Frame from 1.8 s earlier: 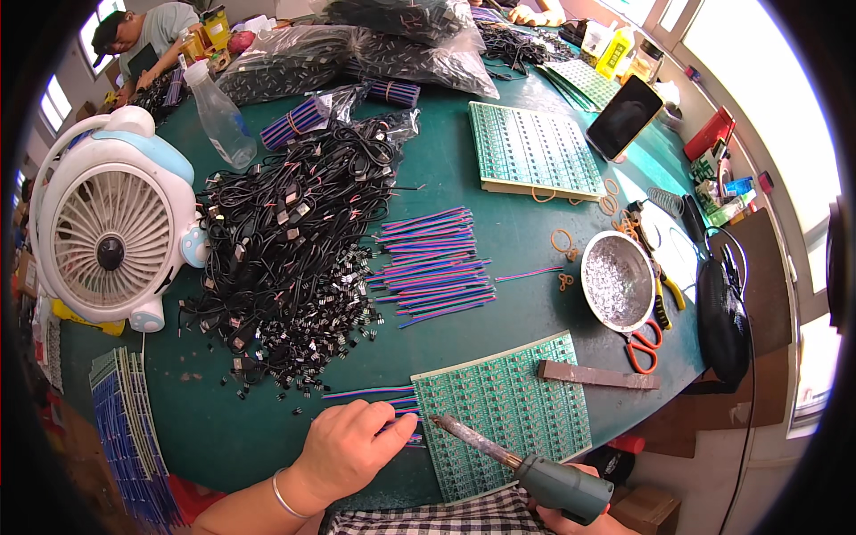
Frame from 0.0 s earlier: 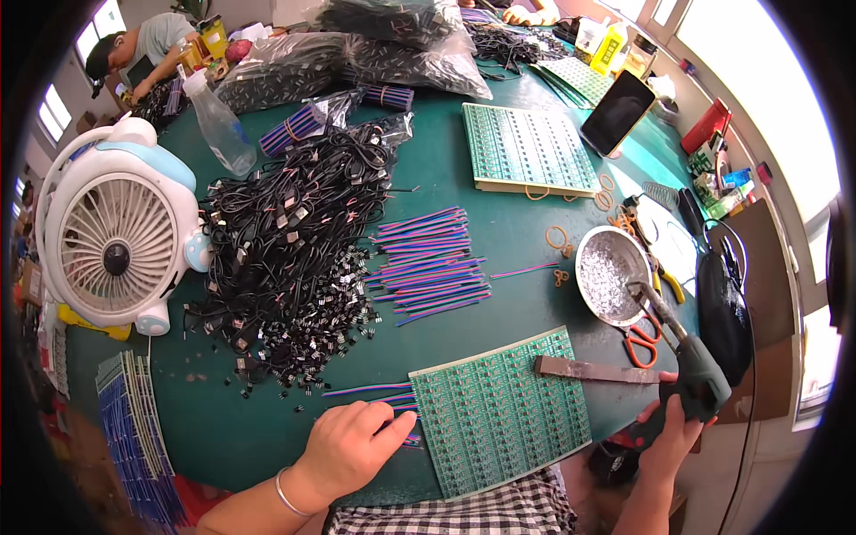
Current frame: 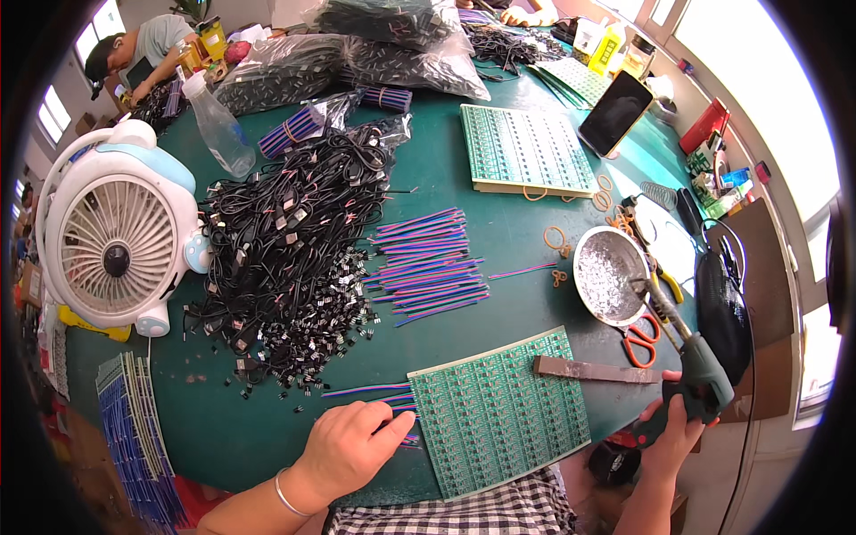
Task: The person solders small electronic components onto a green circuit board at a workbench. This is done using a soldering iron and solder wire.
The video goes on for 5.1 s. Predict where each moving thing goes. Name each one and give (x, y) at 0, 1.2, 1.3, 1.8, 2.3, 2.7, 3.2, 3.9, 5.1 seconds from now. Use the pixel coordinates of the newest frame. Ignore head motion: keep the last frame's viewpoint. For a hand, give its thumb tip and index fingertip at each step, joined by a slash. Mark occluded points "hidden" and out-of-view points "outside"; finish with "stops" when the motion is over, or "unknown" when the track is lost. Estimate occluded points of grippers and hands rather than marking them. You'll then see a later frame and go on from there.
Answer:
green soldering gun: (697, 365) (586, 445) (590, 445) (550, 477) (537, 476) (537, 478) (541, 480) (534, 479) (542, 482)
small bunch of blue and pink wires: (396, 432) (388, 453) (394, 456) (404, 454) (403, 452) (402, 450) (402, 450) (402, 451) hidden
left hand: (392, 435)/(408, 422) (414, 461)/(408, 447) (409, 460)/(405, 445) (393, 443)/(409, 431) stops
right hand: (678, 397)/(683, 374) (600, 477)/(574, 450) (597, 482)/(576, 457) (532, 500)/(537, 474) (523, 496)/(527, 474) (522, 492)/(525, 473) (526, 497)/(528, 475) (525, 496)/(526, 476) (529, 502)/(529, 481)

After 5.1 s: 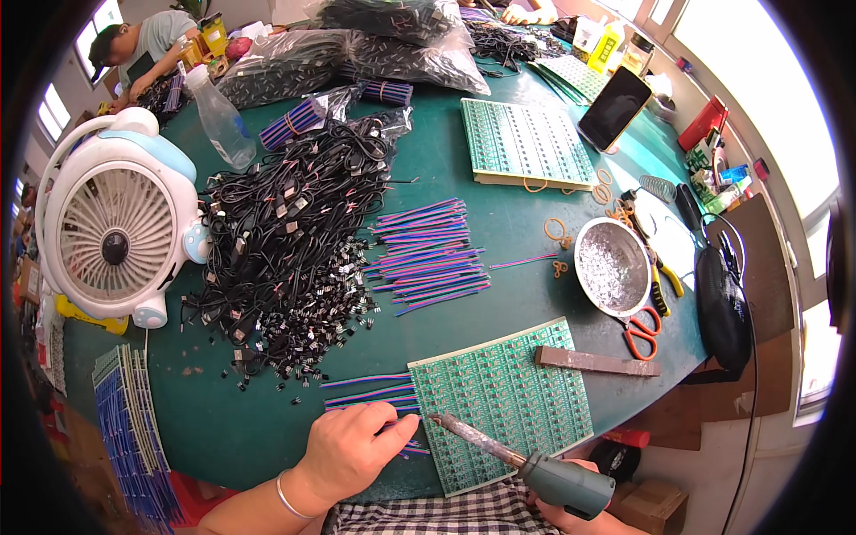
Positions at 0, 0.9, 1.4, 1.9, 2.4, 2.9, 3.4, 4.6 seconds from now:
green soldering gun: (544, 476) (548, 467) (547, 465) (535, 464) (530, 466) (693, 345) (593, 436) (576, 441)
right hand: (531, 497)/(531, 475) (532, 486)/(537, 469) (529, 486)/(537, 463) (529, 483)/(530, 460) (526, 484)/(532, 459) (679, 378)/(685, 358) (590, 469)/(581, 439) (564, 478)/(562, 446)

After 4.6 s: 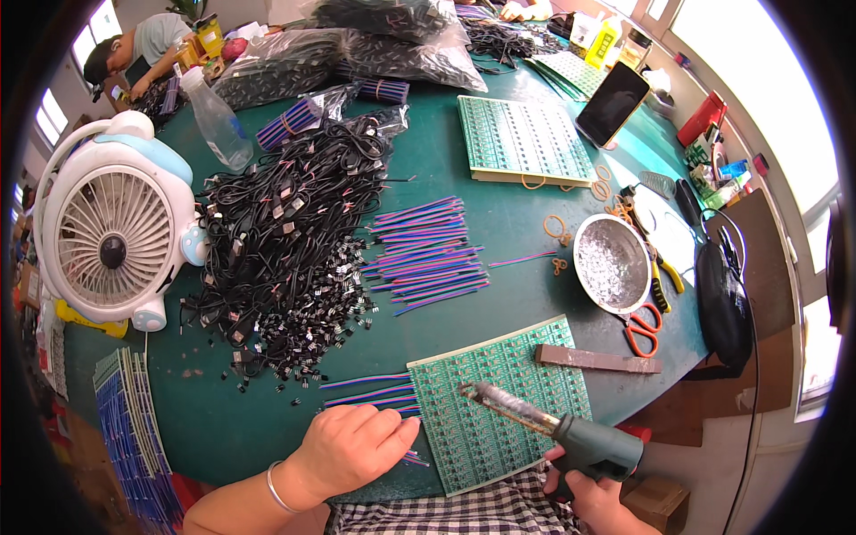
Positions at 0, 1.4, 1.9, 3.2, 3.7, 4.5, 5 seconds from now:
green soldering gun: (576, 439) (563, 440) (558, 443) (566, 469) (548, 476) (545, 475) (539, 476)
small bunch of blue and pink wires: (408, 456) (384, 426) (386, 426) (406, 458) (414, 452) stops
left hand: (398, 439)/(411, 425) (396, 436)/(397, 419) (401, 432)/(401, 420) (403, 450)/(405, 442) (398, 443)/(414, 431) stops
right hand: (565, 476)/(563, 444) (555, 473)/(550, 454) (550, 474)/(545, 456) (562, 502)/(563, 469) (537, 500)/(540, 477) stops

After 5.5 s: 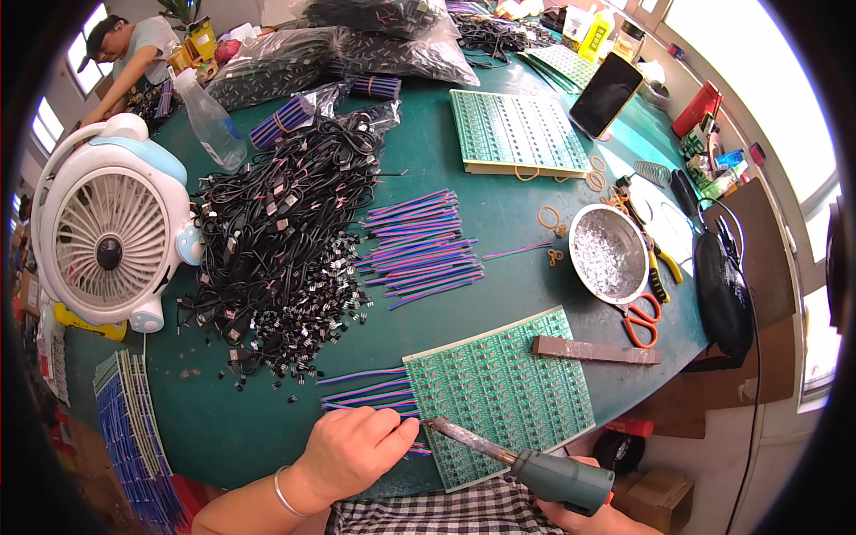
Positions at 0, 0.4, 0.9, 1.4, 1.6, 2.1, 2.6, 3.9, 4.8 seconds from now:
green soldering gun: (536, 472) (541, 471) (562, 460) (566, 453) (563, 451) (563, 458) (556, 468) (543, 471) (542, 473)
small bunch of blue and pink wires: (409, 448) (410, 449) (410, 449) (390, 472) (388, 476) (393, 453) (407, 449) (407, 457) (409, 457)
left hand: (398, 438)/(411, 426) (398, 438)/(411, 428) (398, 440)/(411, 427) (406, 468)/(428, 451) (401, 470)/(418, 444) (405, 450)/(415, 450) (397, 451)/(412, 439) (396, 448)/(412, 436) (400, 448)/(415, 433)
right hand: (537, 492)/(539, 469) (540, 494)/(544, 469) (549, 490)/(552, 463) (562, 486)/(563, 448) (561, 487)/(562, 447) (553, 487)/(560, 458) (547, 496)/(555, 465) (542, 496)/(545, 468) (541, 499)/(547, 470)

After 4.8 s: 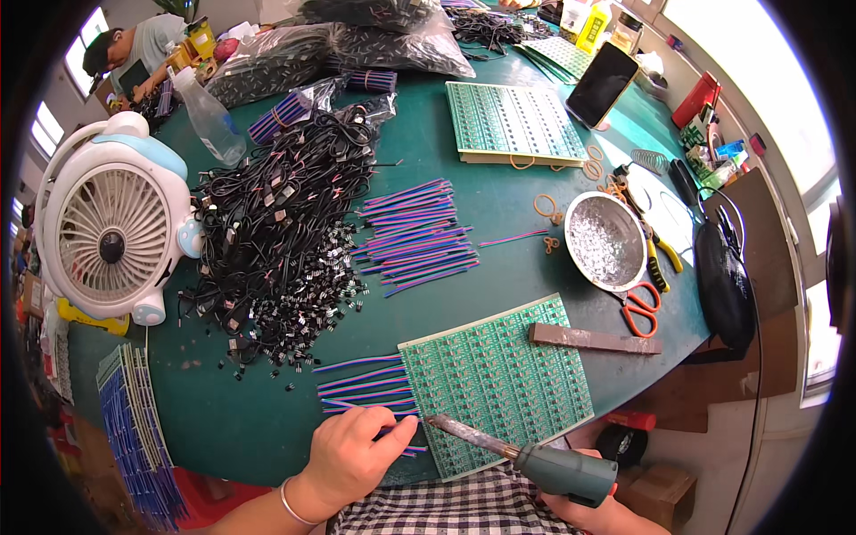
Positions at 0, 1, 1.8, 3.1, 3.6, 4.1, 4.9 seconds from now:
green soldering gun: (540, 464) (557, 461) (551, 463) (562, 468) (544, 471) (551, 470) (552, 471)
right hand: (539, 491)/(545, 461) (540, 489)/(550, 459) (538, 490)/(542, 463) (548, 496)/(563, 468) (537, 498)/(547, 469) stops

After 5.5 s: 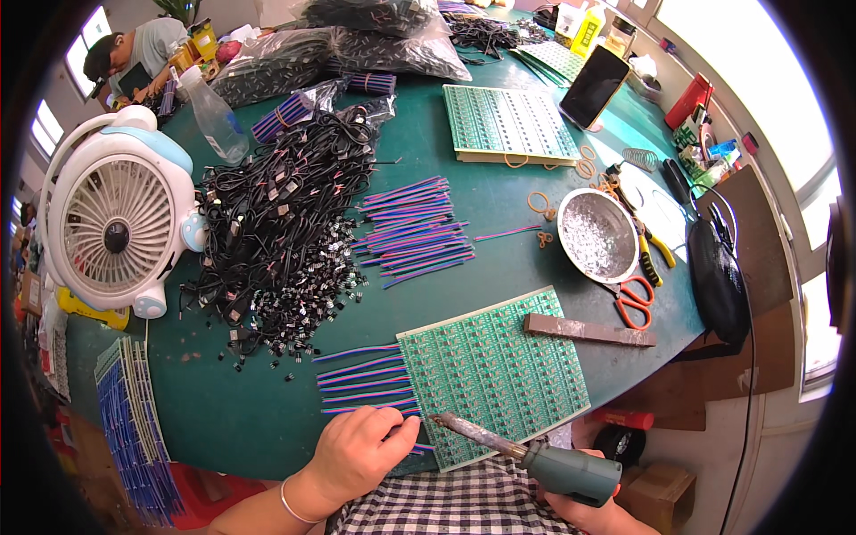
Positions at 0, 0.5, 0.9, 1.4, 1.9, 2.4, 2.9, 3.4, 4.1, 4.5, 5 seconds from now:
green soldering gun: (548, 464) (537, 465) (563, 452) (561, 456) (551, 468) (536, 468) (540, 466) (544, 466) (538, 466) (545, 467) (547, 469)
small bunch of blue and pink wires: (412, 447) (413, 447) (412, 447) (407, 468) (391, 443) stops
right hand: (538, 492)/(542, 461) (535, 495)/(543, 463) (558, 485)/(555, 452) (556, 492)/(554, 457) (549, 502)/(543, 476) (538, 495)/(535, 479) (540, 493)/(536, 476) (542, 495)/(537, 481) stops

